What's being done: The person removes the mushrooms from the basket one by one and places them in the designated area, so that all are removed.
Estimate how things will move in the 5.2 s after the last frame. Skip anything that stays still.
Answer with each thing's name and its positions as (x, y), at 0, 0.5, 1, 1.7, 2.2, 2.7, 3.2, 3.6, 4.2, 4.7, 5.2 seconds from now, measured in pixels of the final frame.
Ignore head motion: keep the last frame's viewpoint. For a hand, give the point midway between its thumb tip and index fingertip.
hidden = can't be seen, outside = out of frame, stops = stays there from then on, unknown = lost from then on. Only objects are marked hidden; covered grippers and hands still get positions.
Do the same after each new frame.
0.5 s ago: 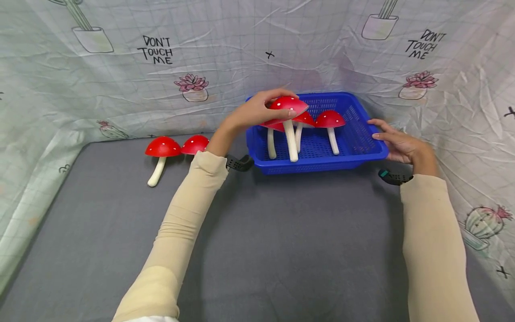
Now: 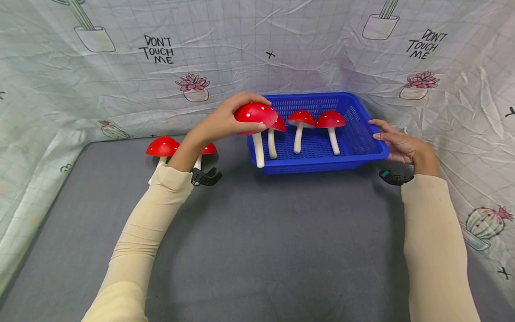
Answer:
red-capped toy mushroom with white stem: (257, 123) (230, 137) (223, 143) (223, 151) (228, 155) (226, 154) (229, 149) (230, 151) stops
left hand: (264, 116) (237, 130) (230, 134) (232, 144) (236, 148) (234, 147) (238, 141) (239, 142) (234, 145) (236, 141) (239, 120)

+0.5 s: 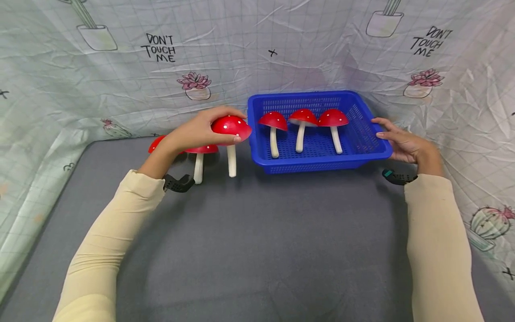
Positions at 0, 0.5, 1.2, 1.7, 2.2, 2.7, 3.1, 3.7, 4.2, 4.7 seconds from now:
red-capped toy mushroom with white stem: (232, 136) (225, 141) (225, 150) (230, 153) (227, 152) (231, 148) (232, 150) stops
left hand: (239, 129) (232, 133) (233, 142) (238, 147) (235, 146) (239, 140) (241, 141) (236, 144) (238, 139) (241, 119)

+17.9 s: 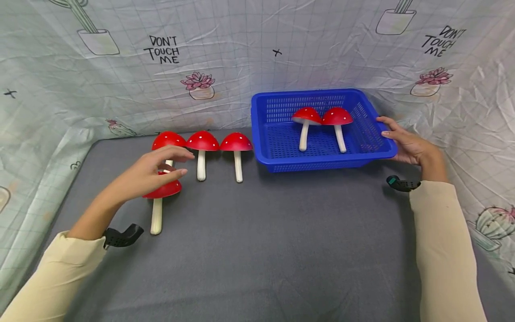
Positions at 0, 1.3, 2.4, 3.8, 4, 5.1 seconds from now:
left hand: (188, 166) (248, 147) (283, 128) (300, 101) (303, 98) (299, 107)

